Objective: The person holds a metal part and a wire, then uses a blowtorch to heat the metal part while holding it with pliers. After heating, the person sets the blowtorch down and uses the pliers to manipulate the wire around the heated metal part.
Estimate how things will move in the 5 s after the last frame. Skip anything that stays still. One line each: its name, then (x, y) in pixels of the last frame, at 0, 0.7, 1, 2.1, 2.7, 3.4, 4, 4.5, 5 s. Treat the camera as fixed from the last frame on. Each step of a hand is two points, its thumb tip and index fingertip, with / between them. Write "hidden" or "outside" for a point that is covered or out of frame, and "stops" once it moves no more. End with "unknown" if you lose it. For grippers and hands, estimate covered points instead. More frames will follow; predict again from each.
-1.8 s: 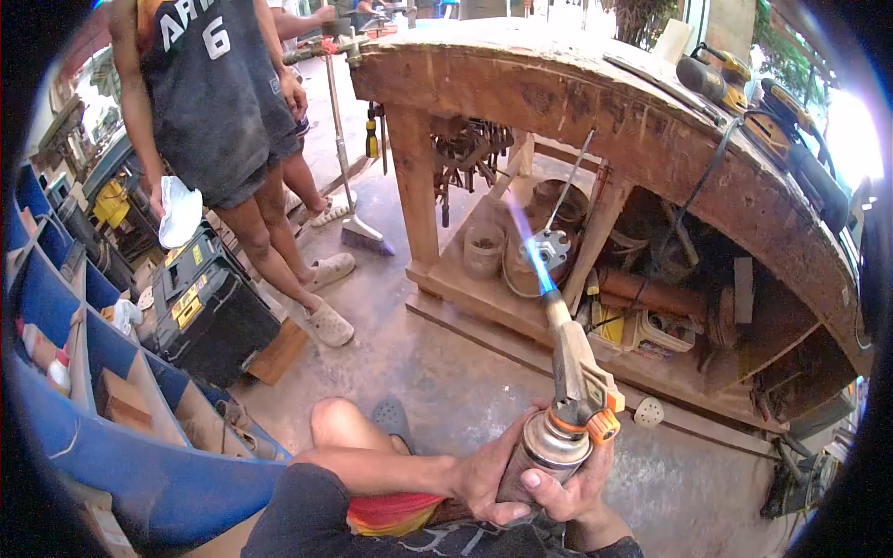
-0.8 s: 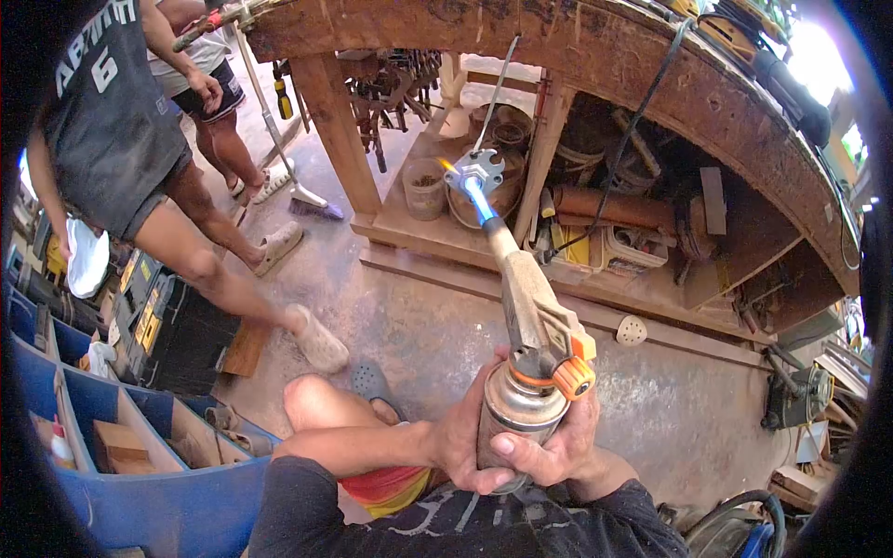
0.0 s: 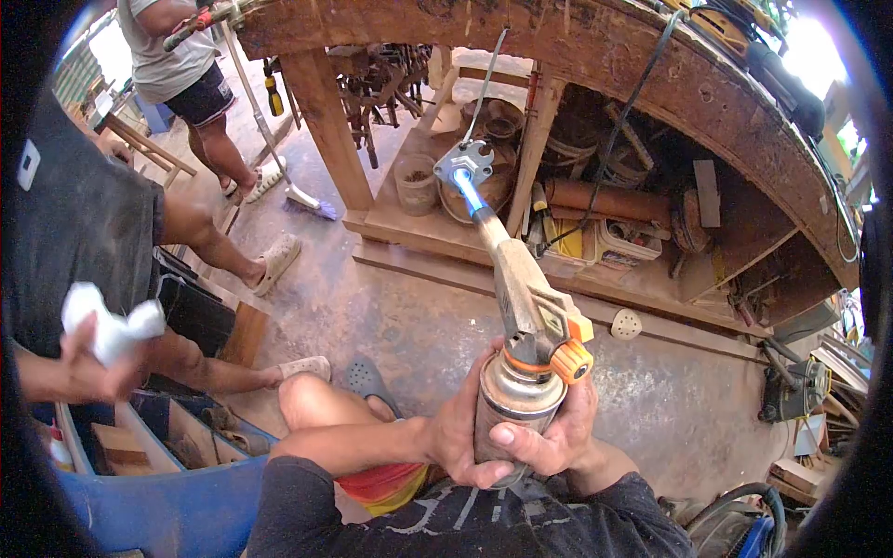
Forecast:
butane blowtorch with orange knob: (527, 339) (535, 339) (534, 336) (532, 341) (534, 340) (543, 335) (534, 344) (514, 346) (506, 338)
left hand: (505, 470)/(503, 340) (513, 466)/(502, 341) (512, 464)/(496, 341) (512, 467)/(504, 340) (513, 463)/(499, 340) (523, 451)/(499, 341) (507, 444)/(497, 351) (490, 480)/(510, 351) (483, 475)/(511, 355)
right hand: (495, 434)/(537, 326) (507, 433)/(536, 333) (510, 428)/(532, 333) (508, 432)/(528, 337) (512, 431)/(532, 334) (527, 421)/(532, 332) (511, 429)/(539, 330) (479, 438)/(540, 326) (461, 433)/(522, 320)

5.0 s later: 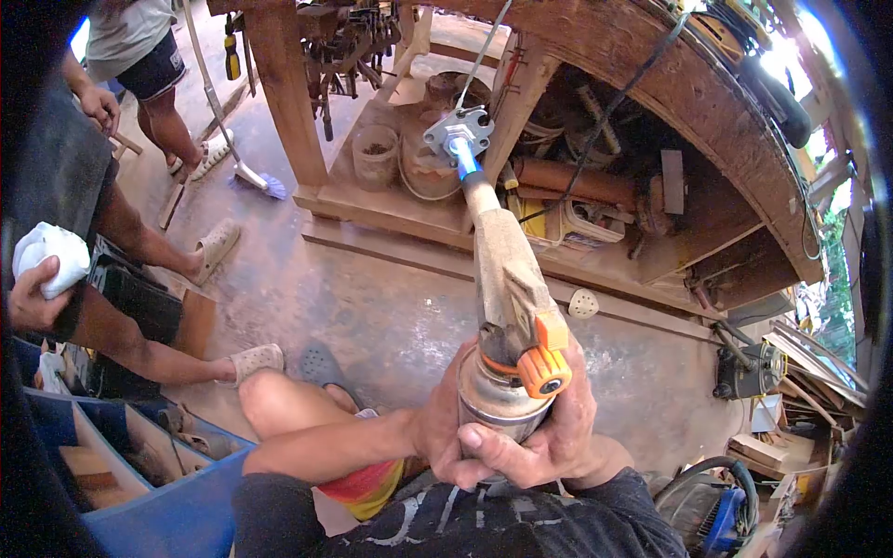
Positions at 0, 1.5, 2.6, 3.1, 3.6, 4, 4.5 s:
butane blowtorch with orange knob: (508, 329) (478, 318) (473, 313) stops
left hand: (487, 475)/(508, 346) (481, 415)/(481, 336) (457, 382)/(455, 307) (456, 382)/(454, 308) (455, 376)/(454, 308) (460, 376)/(459, 307) (460, 375)/(461, 310)
right hand: (468, 437)/(535, 311) (448, 394)/(501, 318) (438, 373)/(490, 304) stops

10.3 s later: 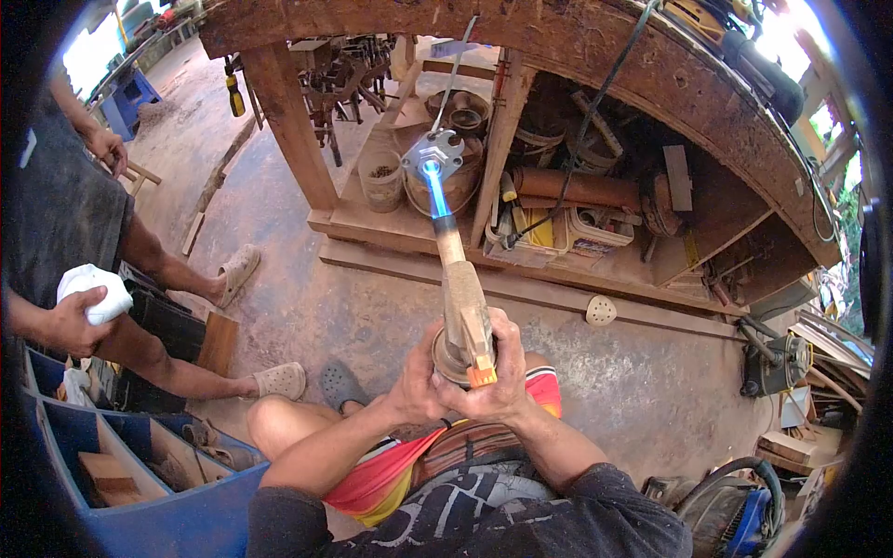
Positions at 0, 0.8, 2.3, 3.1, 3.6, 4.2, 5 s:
butane blowtorch with orange knob: (467, 321) (470, 323) (487, 323) (511, 326) stops
left hand: (461, 383)/(453, 317) (468, 398)/(466, 331) (492, 429)/(479, 348) (495, 454)/(485, 335) stops
right hand: (433, 378)/(478, 313) (438, 385)/(480, 320) (454, 413)/(497, 318) (474, 419)/(514, 312) (471, 424)/(513, 312) (475, 421)/(517, 312) (478, 419)/(512, 312)

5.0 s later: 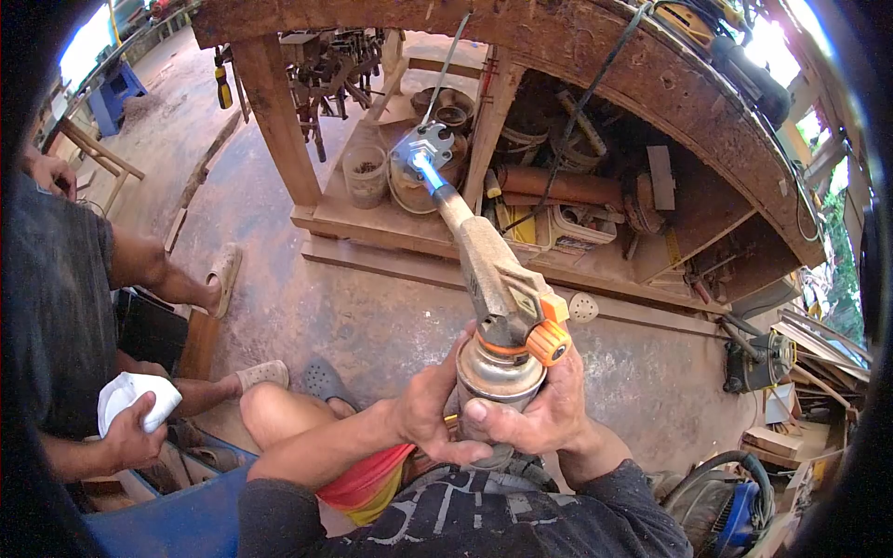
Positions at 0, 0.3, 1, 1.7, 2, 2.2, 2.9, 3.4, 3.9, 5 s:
butane blowtorch with orange knob: (501, 318) (499, 320) (496, 323) (496, 323) (495, 320) (496, 323) (494, 323) (492, 325) (485, 319) (453, 314)
left hand: (482, 449)/(472, 331) (482, 449)/(473, 329) (480, 448)/(471, 329) (481, 446)/(472, 332) (478, 445)/(473, 331) (479, 444)/(470, 329) (478, 446)/(470, 329) (475, 446)/(466, 334) (472, 439)/(464, 328) (472, 397)/(464, 337)
right hand: (471, 411)/(502, 303) (470, 411)/(502, 307) (466, 413)/(498, 310) (465, 410)/(501, 308) (464, 410)/(498, 304) (465, 411)/(499, 306) (462, 411)/(499, 307) (461, 411)/(498, 309) (458, 401)/(496, 301) (437, 379)/(481, 302)

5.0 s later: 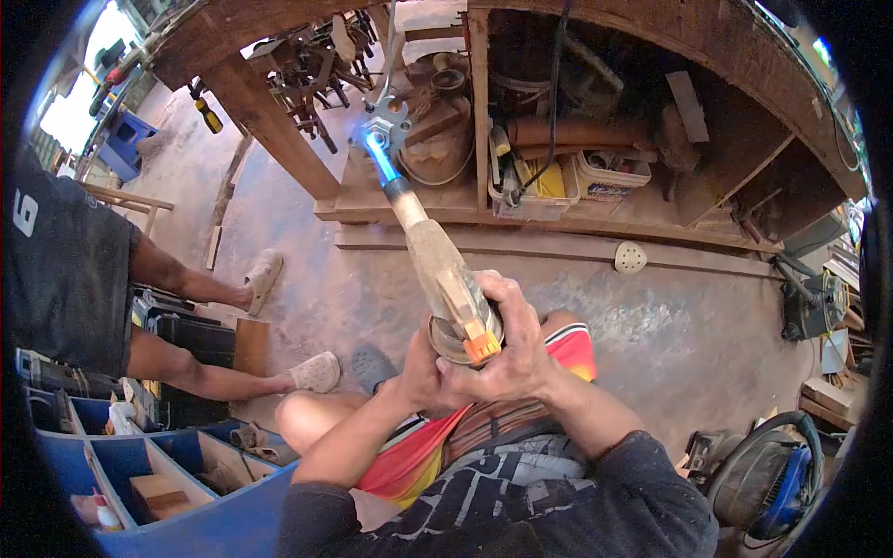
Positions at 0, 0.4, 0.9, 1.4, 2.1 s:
butane blowtorch with orange knob: (451, 294) (445, 296) (426, 308) (422, 311) (420, 312)
left hand: (487, 380)/(471, 316) (480, 381)/(459, 309) (461, 400)/(460, 336) (464, 406)/(467, 343) (464, 408)/(469, 348)
right hand: (438, 367)/(469, 280) (434, 359)/(469, 280) (423, 372)/(462, 288) (428, 371)/(464, 291) (419, 380)/(456, 295)

